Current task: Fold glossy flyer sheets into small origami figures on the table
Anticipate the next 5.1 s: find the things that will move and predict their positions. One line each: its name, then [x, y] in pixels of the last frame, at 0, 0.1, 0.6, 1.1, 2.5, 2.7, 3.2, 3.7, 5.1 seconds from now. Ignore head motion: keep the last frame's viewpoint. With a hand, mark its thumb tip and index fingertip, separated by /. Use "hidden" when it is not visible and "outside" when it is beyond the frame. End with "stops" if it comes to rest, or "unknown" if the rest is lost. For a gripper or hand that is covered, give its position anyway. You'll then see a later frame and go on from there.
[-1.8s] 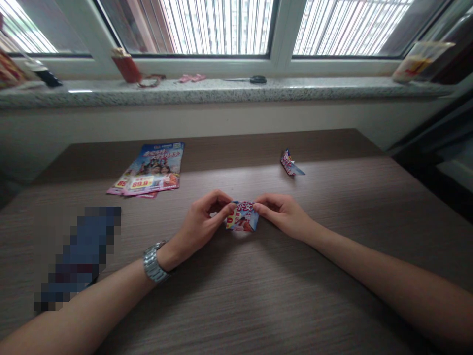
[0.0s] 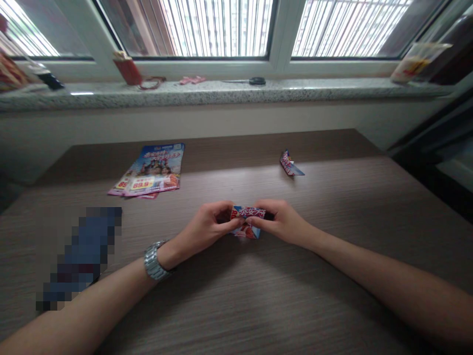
colorful folded flyer paper: [247, 221] [247, 221] [250, 214] [251, 208] [242, 216] [239, 214] [243, 215] stops
left hand: [246, 221]/[240, 224] [246, 222]/[240, 224] [243, 217]/[243, 221] [241, 212]/[246, 206] [235, 210]/[238, 201] stops
right hand: [247, 221]/[249, 222] [247, 220]/[249, 223] [250, 212]/[248, 216] [252, 206]/[251, 211] [252, 209]/[251, 212] [253, 205]/[251, 207] [252, 205]/[253, 207] [254, 202]/[252, 206] [255, 201]/[253, 207]

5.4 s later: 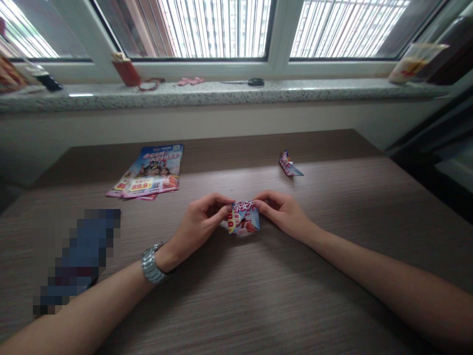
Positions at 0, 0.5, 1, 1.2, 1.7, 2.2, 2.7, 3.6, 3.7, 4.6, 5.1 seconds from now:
colorful folded flyer paper: [243, 217] [244, 213] [250, 206] [248, 206] [249, 205] [242, 202] [241, 203] [243, 211] [243, 211] [240, 208] [241, 206]
left hand: [234, 209]/[235, 205] [233, 209]/[239, 200] [237, 221]/[244, 201] [235, 219]/[244, 202] [230, 216]/[239, 206] [226, 205]/[228, 202] [228, 207]/[229, 205] [235, 223]/[246, 214] [237, 225]/[246, 215] [240, 230]/[250, 221] [236, 223]/[243, 212]
right hand: [252, 204]/[251, 207] [254, 203]/[256, 207] [259, 193]/[261, 198] [259, 195]/[260, 198] [260, 193]/[261, 201] [254, 205]/[255, 205] [255, 204]/[258, 211] [253, 209]/[260, 213] [254, 209]/[261, 213] [253, 213]/[242, 202] [252, 214]/[244, 207]

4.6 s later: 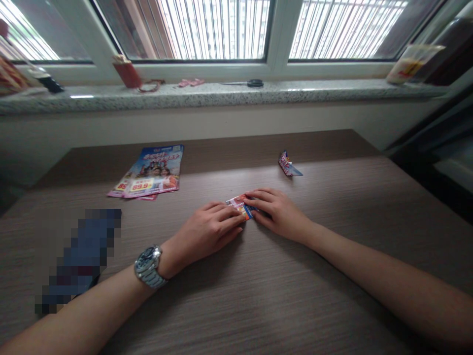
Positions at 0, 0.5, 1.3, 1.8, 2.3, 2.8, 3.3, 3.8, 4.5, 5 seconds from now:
left hand: [240, 229]/[251, 220] [236, 223]/[243, 212] [237, 227]/[246, 212] [235, 223]/[242, 210] [235, 224]/[245, 208] [237, 222]/[245, 212] [237, 225]/[246, 215] [235, 220]/[237, 218] [232, 212]/[234, 206] [235, 213]/[238, 211]
right hand: [253, 213]/[242, 202] [252, 214]/[244, 207] [252, 213]/[241, 206] [252, 216]/[242, 208] [252, 217]/[243, 210] [253, 220]/[243, 215] [253, 220]/[246, 219] [254, 215]/[249, 215] [251, 208]/[250, 206] [250, 207]/[241, 205]

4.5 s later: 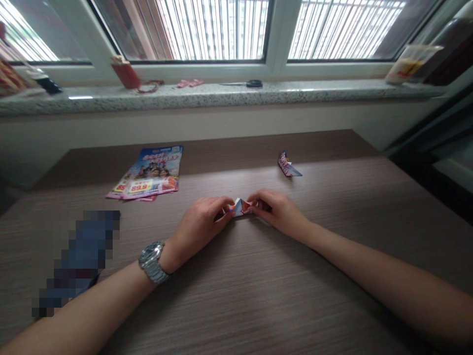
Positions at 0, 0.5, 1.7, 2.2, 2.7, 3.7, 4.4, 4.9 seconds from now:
left hand: [231, 213]/[233, 207] [234, 214]/[238, 212] [236, 219]/[242, 213] [234, 212]/[238, 201] [237, 209]/[236, 203] [234, 209]/[234, 205] [234, 209]/[235, 201] [236, 207]/[234, 211]

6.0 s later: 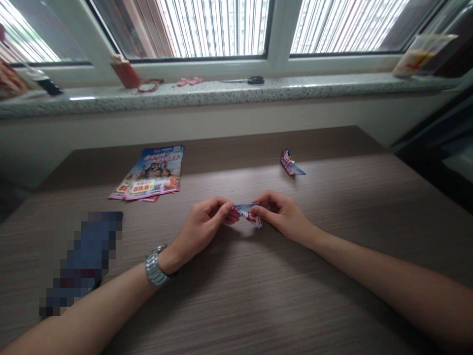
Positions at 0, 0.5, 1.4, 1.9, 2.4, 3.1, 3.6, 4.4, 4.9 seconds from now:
left hand: [235, 205]/[237, 212] [239, 211]/[241, 213] [242, 214]/[238, 216] [240, 214]/[234, 217] [243, 220]/[240, 222] [237, 208]/[232, 211] stops
right hand: [251, 210]/[253, 208] [251, 213]/[251, 212] [248, 223]/[245, 208] [249, 215]/[248, 212] [250, 217]/[251, 218] [249, 214]/[248, 212] [252, 207]/[252, 212] [253, 203]/[254, 214] [255, 201]/[255, 215]

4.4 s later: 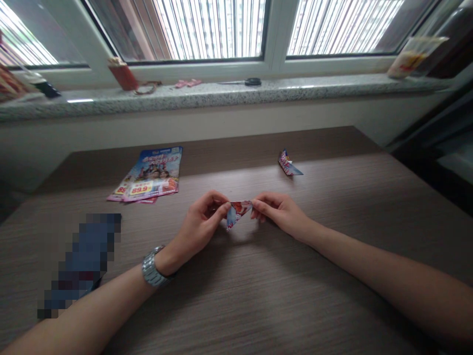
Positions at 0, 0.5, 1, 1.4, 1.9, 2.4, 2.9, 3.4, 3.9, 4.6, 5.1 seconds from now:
colorful folded flyer paper: [236, 211] [237, 213] [240, 213] [241, 216] [241, 223] [241, 224] [241, 217] [246, 221] [246, 227] stops
left hand: [233, 205]/[229, 208] [233, 207]/[229, 209] [236, 209]/[232, 212] [236, 211]/[234, 213] [240, 215]/[239, 219] [240, 216]/[240, 219] [238, 212]/[236, 214] [243, 220]/[239, 222] [244, 219]/[241, 221] [243, 218]/[240, 222] [240, 214]/[238, 220]
right hand: [251, 203]/[251, 214] [252, 201]/[253, 215] [247, 215]/[246, 217] [247, 214]/[248, 218] [245, 219]/[249, 224] [251, 207]/[253, 220] [248, 210]/[247, 219] [248, 212]/[252, 220] [246, 217]/[249, 224] [244, 223]/[248, 229] [245, 223]/[249, 229]

